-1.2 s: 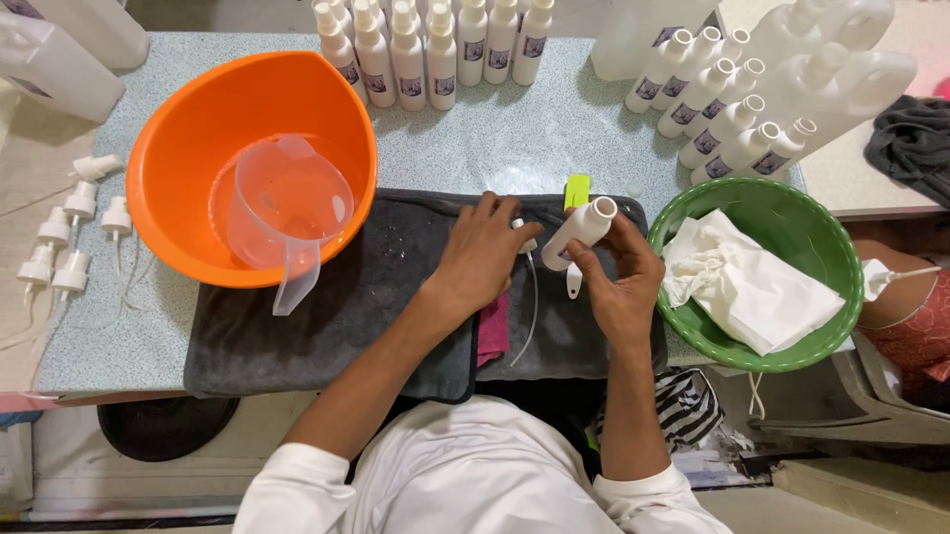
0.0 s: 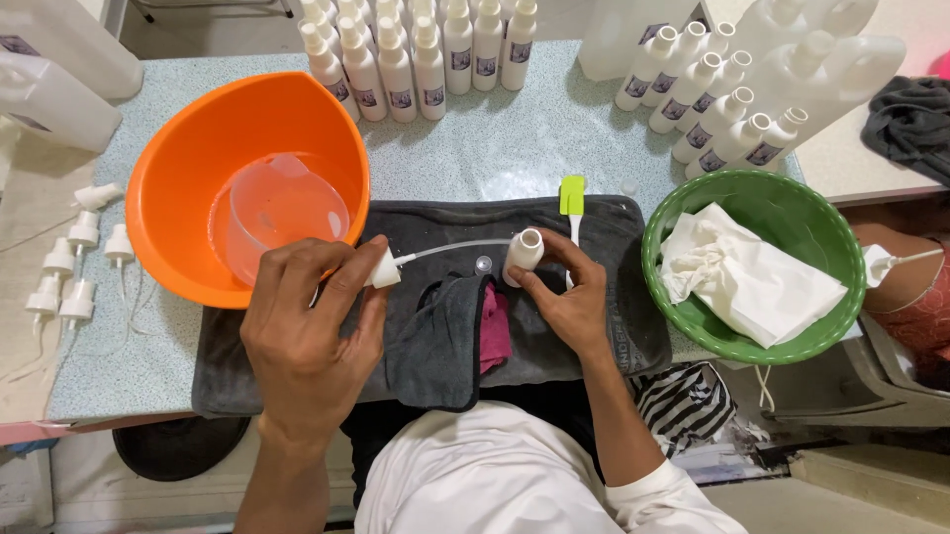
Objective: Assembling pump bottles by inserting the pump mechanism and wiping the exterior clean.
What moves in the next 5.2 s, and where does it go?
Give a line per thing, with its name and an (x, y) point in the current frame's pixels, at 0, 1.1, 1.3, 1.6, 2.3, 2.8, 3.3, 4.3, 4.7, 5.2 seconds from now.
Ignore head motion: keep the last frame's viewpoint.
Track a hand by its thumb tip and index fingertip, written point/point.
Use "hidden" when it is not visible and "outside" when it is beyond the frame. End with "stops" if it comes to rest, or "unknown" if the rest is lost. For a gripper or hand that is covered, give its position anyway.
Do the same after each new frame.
white spray pump with dip tube: (389, 268) (538, 214) (537, 221) (531, 228) (535, 238) (530, 237) (525, 234) (530, 236) (531, 238) (534, 244)
left hand: (371, 264)/(377, 241) (549, 233)/(552, 202) (550, 239)/(554, 209) (537, 243)/(542, 217) (532, 256)/(547, 231) (527, 256)/(534, 226) (533, 249)/(527, 227) (536, 254)/(531, 224) (528, 257)/(542, 224) (523, 260)/(547, 237)
right hand: (511, 270)/(531, 233) (516, 270)/(530, 231) (514, 270)/(532, 228) (514, 271)/(534, 229) (515, 272)/(552, 210) (512, 271)/(537, 218) (515, 270)/(518, 237) (516, 271)/(515, 262) (515, 269)/(520, 239) (516, 267)/(521, 239)

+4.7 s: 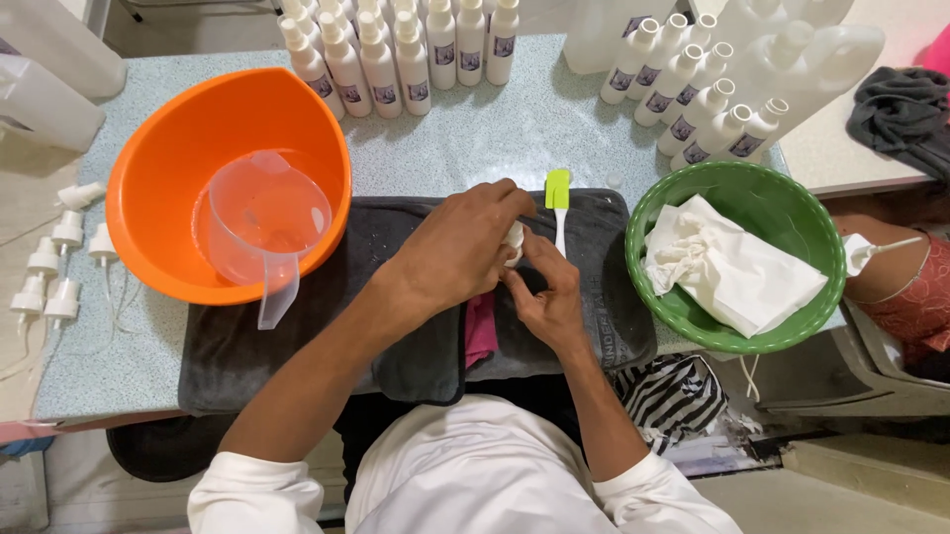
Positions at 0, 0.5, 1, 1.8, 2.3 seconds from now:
left hand: (513, 252)/(526, 218) (508, 255)/(531, 232) (501, 260)/(543, 213) (512, 269)/(523, 243) (535, 241)/(515, 225)
right hand: (502, 264)/(505, 235) (503, 262)/(506, 235) (503, 254)/(502, 234) (505, 258)/(505, 258) (505, 273)/(502, 251)

